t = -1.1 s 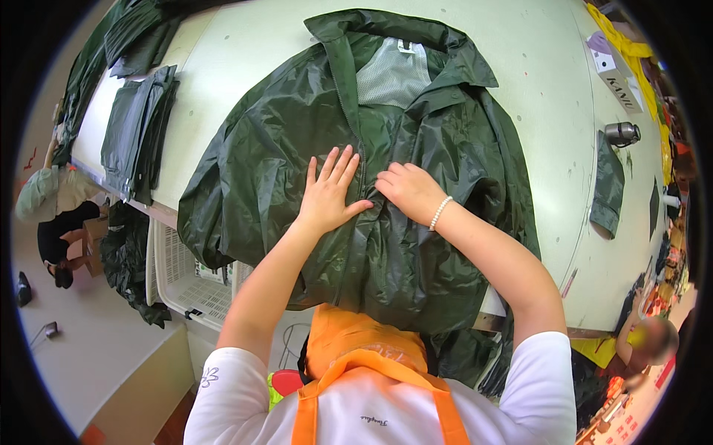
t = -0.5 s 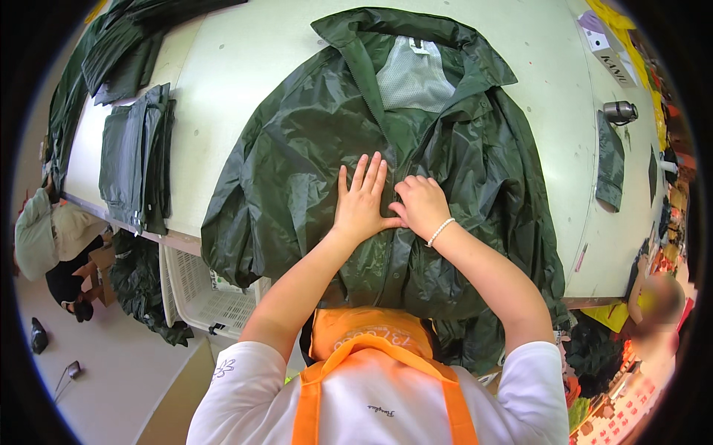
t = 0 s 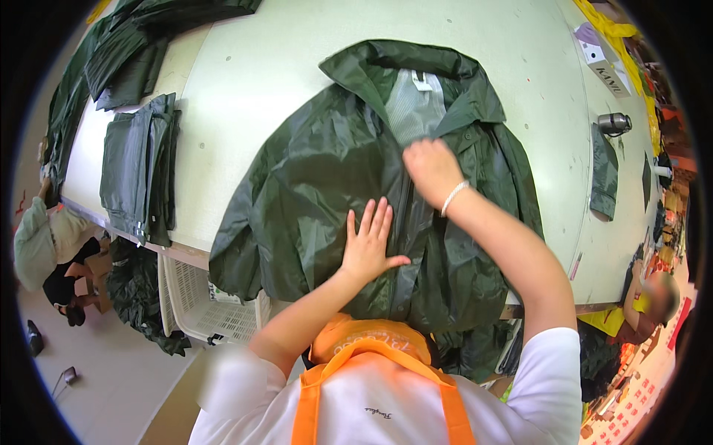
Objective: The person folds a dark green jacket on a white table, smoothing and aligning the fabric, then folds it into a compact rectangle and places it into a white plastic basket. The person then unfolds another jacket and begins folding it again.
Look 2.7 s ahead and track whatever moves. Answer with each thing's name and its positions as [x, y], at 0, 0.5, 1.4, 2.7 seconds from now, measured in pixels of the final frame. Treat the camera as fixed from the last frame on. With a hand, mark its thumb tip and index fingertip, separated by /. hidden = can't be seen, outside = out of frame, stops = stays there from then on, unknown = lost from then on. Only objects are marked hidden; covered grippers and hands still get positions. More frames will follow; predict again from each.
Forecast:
dark green jacket: [390, 200] [396, 186] [425, 185] [414, 173]
small pink thread snips: [576, 266] [576, 266] [588, 232] [432, 99]
left hand: [407, 264]/[386, 209] [386, 116]/[368, 107] [379, 92]/[377, 97] [381, 94]/[375, 100]
right hand: [412, 163]/[413, 162] [415, 133]/[417, 134] [583, 240]/[585, 238] [415, 117]/[416, 106]

